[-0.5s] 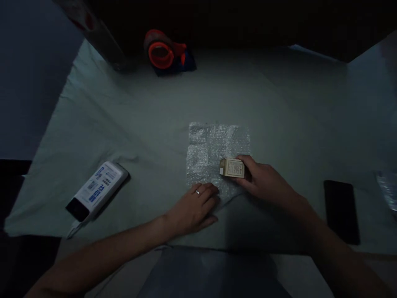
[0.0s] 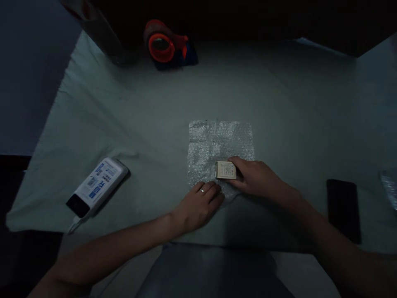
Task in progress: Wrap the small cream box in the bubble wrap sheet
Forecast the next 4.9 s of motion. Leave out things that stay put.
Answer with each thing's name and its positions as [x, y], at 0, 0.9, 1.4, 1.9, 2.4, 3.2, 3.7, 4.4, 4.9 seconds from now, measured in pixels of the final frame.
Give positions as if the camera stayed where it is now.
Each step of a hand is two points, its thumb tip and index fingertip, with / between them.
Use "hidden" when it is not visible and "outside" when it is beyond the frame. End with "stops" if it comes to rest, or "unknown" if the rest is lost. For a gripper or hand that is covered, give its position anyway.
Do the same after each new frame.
clear bubble wrap sheet: [220, 159] [221, 149] [221, 147] [220, 147] [222, 148] [222, 150] [230, 149] stops
left hand: [217, 203]/[224, 197] [215, 168]/[211, 173] [214, 168]/[210, 173] [214, 167]/[210, 169] [198, 169]/[183, 168] [197, 173]/[192, 179] [217, 168]/[220, 176] [225, 180]/[228, 177] [225, 180]/[229, 178]
right hand: [229, 178]/[226, 163] [242, 168]/[241, 172] [236, 167]/[236, 171] [233, 179]/[227, 177] [227, 177]/[216, 169] [228, 179]/[216, 170] [232, 181]/[222, 173] [264, 175]/[268, 187] [249, 173]/[254, 170]

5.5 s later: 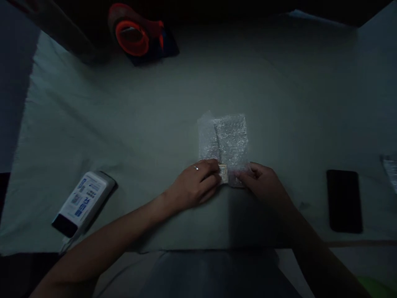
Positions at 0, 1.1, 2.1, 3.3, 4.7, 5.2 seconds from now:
small cream box: [221, 173] hidden [218, 173] hidden [215, 152] [213, 148]
clear bubble wrap sheet: [225, 149] [213, 151] [210, 153] [213, 154] [209, 142] [209, 143]
left hand: [218, 185]/[222, 182] [212, 184]/[218, 180] [214, 178]/[216, 167] [206, 139]/[208, 133] [212, 165]/[214, 149] [210, 165]/[210, 146]
right hand: [235, 173]/[248, 180] [223, 183]/[215, 175] [218, 181]/[213, 162] [216, 177]/[210, 161] [217, 157]/[213, 139] [214, 143]/[211, 137]

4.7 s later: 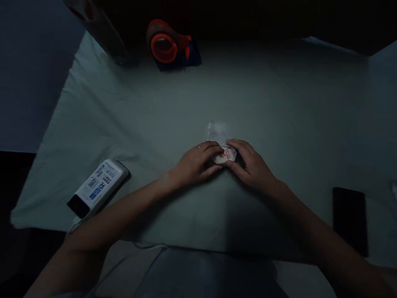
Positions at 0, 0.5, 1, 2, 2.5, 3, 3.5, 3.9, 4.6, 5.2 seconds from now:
small cream box: [226, 155] [224, 152] [219, 135] [220, 145] [219, 169] [219, 182] [223, 180] [221, 170] [223, 179] [223, 179]
clear bubble wrap sheet: [221, 146] [220, 145] [219, 134] [221, 143] [219, 170] [219, 188] [224, 175] [225, 158] [223, 167] [219, 161]
left hand: [221, 167]/[225, 152] [219, 166]/[222, 149] [215, 139]/[215, 124] [223, 158]/[224, 127] [220, 178]/[217, 159] [222, 180]/[218, 183] [216, 193]/[222, 157] [218, 181]/[218, 156] [195, 188]/[201, 177] [195, 167]/[196, 155]
right hand: [226, 160]/[225, 143] [225, 147]/[222, 141] [221, 146]/[222, 126] [222, 135]/[222, 139] [232, 163]/[227, 153] [227, 178]/[223, 181] [235, 151]/[234, 155] [242, 122]/[241, 121] [254, 188]/[246, 183] [241, 171]/[234, 157]

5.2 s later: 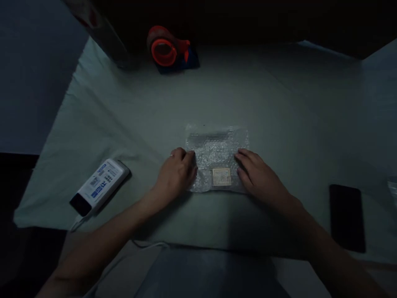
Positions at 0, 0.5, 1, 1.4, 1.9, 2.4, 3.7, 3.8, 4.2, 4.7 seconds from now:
small cream box: [221, 176] [221, 176] [222, 176] [224, 225] [219, 226] [229, 185] [219, 164] stops
clear bubble wrap sheet: [218, 159] [217, 163] [216, 163] [216, 163] [216, 163] [216, 163] [216, 163] [216, 163] [216, 159] [218, 145]
left hand: [195, 166]/[195, 154] [207, 198]/[197, 205] [218, 206]/[214, 171] [217, 192]/[215, 162] [211, 192]/[215, 174] [212, 194]/[217, 176] [207, 206]/[217, 182] [207, 206]/[217, 183] [206, 195]/[212, 189] [210, 158]/[207, 163]
right hand: [239, 169]/[232, 156] [239, 199]/[243, 206] [223, 186]/[224, 171] [224, 238]/[224, 216] [235, 232]/[228, 209] [229, 198]/[227, 181] [222, 174]/[220, 157] [222, 174]/[219, 156] [234, 200]/[234, 185] [236, 160]/[236, 165]

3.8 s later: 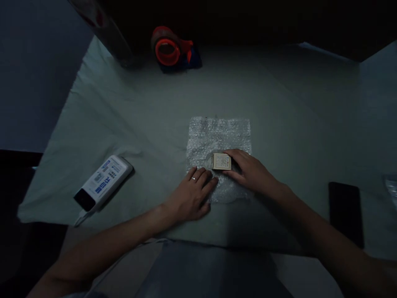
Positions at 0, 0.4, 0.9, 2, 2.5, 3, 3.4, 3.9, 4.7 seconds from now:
clear bubble wrap sheet: [220, 158] [219, 155] [221, 141] [219, 143] [220, 142] [218, 144] [215, 144] [231, 140] [234, 141]
left hand: [209, 203]/[218, 180] [209, 191]/[214, 185] [213, 155]/[209, 160] [192, 151]/[183, 152] [195, 147]/[192, 150] [203, 158]/[195, 162] [202, 160]/[198, 158] [216, 156]/[213, 154] [223, 174]/[227, 169]
right hand: [223, 171]/[221, 154] [235, 196]/[235, 182] [237, 158]/[237, 162] [224, 168]/[213, 161] [224, 168]/[212, 160] [224, 168]/[213, 160] [223, 168]/[216, 162] [225, 170]/[220, 168] [261, 171]/[262, 165]

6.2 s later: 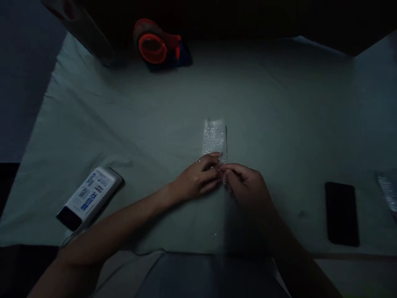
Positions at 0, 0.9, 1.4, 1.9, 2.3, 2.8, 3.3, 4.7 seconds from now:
small cream box: hidden hidden hidden hidden hidden [218, 168] [218, 154] [216, 152]
left hand: [219, 180]/[222, 178] [211, 173]/[223, 158] [210, 174]/[220, 154] [215, 187]/[220, 168] [217, 185]/[220, 166] [215, 177]/[218, 163] [216, 148]/[214, 146] [211, 134]/[212, 136]
right hand: [226, 171]/[218, 171] [219, 171]/[218, 172] [216, 171]/[214, 153] [219, 169]/[212, 152] [221, 159]/[210, 146] [222, 168]/[215, 154] [215, 161]/[214, 146] [220, 160]/[217, 144]

